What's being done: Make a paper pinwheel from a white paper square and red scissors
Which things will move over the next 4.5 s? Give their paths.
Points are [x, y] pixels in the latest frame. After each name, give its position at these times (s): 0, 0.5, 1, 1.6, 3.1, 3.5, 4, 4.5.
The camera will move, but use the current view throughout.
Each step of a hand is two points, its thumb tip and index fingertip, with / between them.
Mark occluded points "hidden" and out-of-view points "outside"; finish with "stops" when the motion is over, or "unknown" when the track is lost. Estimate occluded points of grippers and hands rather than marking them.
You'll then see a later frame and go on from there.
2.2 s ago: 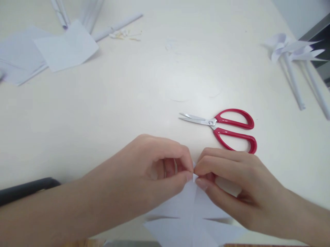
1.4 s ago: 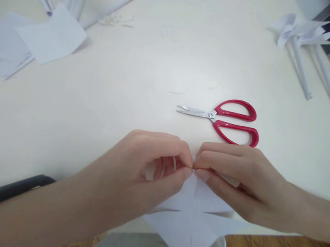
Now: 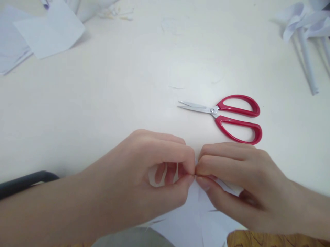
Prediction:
white paper square with diagonal slits: [196, 215] [197, 225] outside outside outside outside [188, 246] [185, 245]
left hand: [181, 177]/[181, 191] [186, 181]/[182, 196] [188, 209]/[197, 227] [193, 213]/[198, 227] [193, 176]/[190, 192] [195, 181]/[190, 194] [195, 181]/[192, 195] [211, 191]/[198, 192]
right hand: [203, 183]/[206, 192] [208, 186]/[211, 200] [209, 206]/[211, 217] [209, 215]/[212, 217] [204, 188]/[219, 198] [204, 193]/[217, 201] [206, 189]/[226, 205] [214, 182]/[225, 199]

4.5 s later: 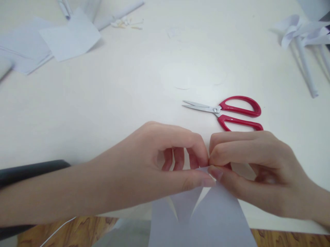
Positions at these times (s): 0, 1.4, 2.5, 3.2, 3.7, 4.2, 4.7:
white paper square with diagonal slits: [190, 228] [175, 216] [166, 209] [165, 209] [169, 156] [179, 167] [174, 171]
red-handled scissors: [222, 111] [222, 111] [222, 111] [226, 114] [235, 120] [226, 127] [218, 130]
left hand: [214, 178]/[202, 180] [205, 174]/[197, 179] [197, 155]/[198, 163] [201, 127]/[199, 134] [199, 115]/[196, 113] [205, 122]/[206, 126] [209, 131]/[209, 133]
right hand: [217, 173]/[228, 187] [212, 170]/[226, 184] [201, 153]/[212, 169] [245, 111]/[239, 103] [250, 124]/[242, 121] [235, 137]/[230, 125] [227, 142]/[221, 124]

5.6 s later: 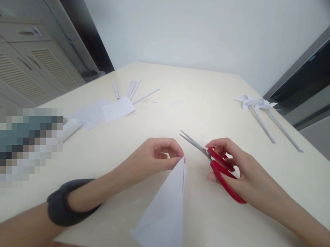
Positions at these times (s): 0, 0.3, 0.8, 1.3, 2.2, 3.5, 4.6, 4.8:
white paper square with diagonal slits: [166, 209] [163, 206] [164, 206] [168, 203] [177, 203] [174, 205] [176, 199] [176, 204]
red-handled scissors: [212, 157] [204, 167] [202, 169] [203, 170] [204, 169] [205, 172] [214, 157] [216, 147]
left hand: [185, 157]/[181, 161] [184, 159]/[185, 164] [185, 164]/[186, 169] [184, 167]/[184, 165] [177, 170]/[184, 164] [179, 168]/[185, 166] [187, 164]/[185, 166] [187, 168]/[185, 170]
right hand: [207, 172]/[210, 154] [201, 187]/[204, 161] [197, 187]/[200, 161] [206, 184]/[202, 158] [207, 180]/[206, 158] [208, 187]/[204, 159] [212, 168]/[213, 155] [217, 154]/[217, 143]

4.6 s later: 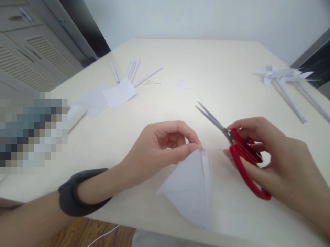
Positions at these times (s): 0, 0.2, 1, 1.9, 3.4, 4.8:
white paper square with diagonal slits: [190, 187] [190, 191] [192, 175] [193, 208] [192, 190] [192, 189]
red-handled scissors: [232, 139] [232, 128] [226, 134] [234, 136] [225, 160] [225, 162]
left hand: [200, 148]/[198, 150] [201, 152]/[198, 154] [196, 135]/[197, 138] [205, 159]/[206, 162] [199, 154]/[197, 157] [198, 157]/[198, 156]
right hand: [229, 151]/[231, 137] [233, 137]/[234, 123] [233, 141]/[226, 128] [239, 139]/[235, 133] [221, 165]/[216, 141] [230, 165]/[218, 143]

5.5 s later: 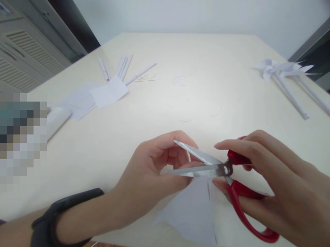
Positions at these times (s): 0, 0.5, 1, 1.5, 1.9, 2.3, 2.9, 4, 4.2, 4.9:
white paper square with diagonal slits: [193, 214] [194, 217] [191, 216] [185, 213] [180, 215] [189, 207] [179, 212] [204, 206] [203, 198] [206, 196]
red-handled scissors: [228, 172] [228, 170] [227, 170] [226, 168] [224, 170] [228, 134] [221, 137] [227, 143] stops
left hand: [198, 174]/[200, 170] [193, 177]/[196, 161] [197, 169]/[196, 165] [206, 166]/[200, 165] [212, 167]/[202, 168] [209, 161]/[203, 164] [208, 155]/[201, 155] [197, 164]/[205, 154] [197, 157]/[203, 146] [207, 160]/[207, 168]
right hand: [227, 176]/[218, 152] [229, 175]/[219, 150] [229, 176]/[218, 152] [219, 177]/[216, 150] [221, 177]/[214, 153] [230, 146]/[228, 124] [230, 146]/[223, 131] [222, 165]/[215, 154] [227, 173]/[215, 154] [233, 170]/[237, 174]

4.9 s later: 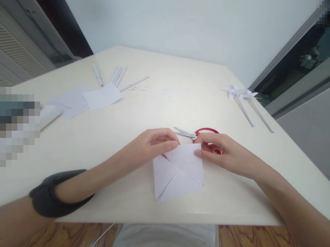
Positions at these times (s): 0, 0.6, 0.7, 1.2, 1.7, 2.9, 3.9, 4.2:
white paper square with diagonal slits: [178, 169] [183, 182] [184, 179] [184, 184] [183, 187] [181, 184] [181, 185] [180, 186]
left hand: [179, 143]/[179, 150] [185, 157]/[183, 166] [184, 155]/[183, 164] [183, 157]/[179, 169] [184, 158]/[180, 171] [183, 156]/[178, 169] [183, 158]/[178, 169] [183, 161]/[179, 172]
right hand: [197, 152]/[200, 155] [192, 158]/[189, 156] [193, 155]/[189, 148] [192, 156]/[190, 155] [190, 158]/[187, 158] [189, 157]/[189, 157] [188, 154]/[190, 158] [189, 156]/[191, 161]

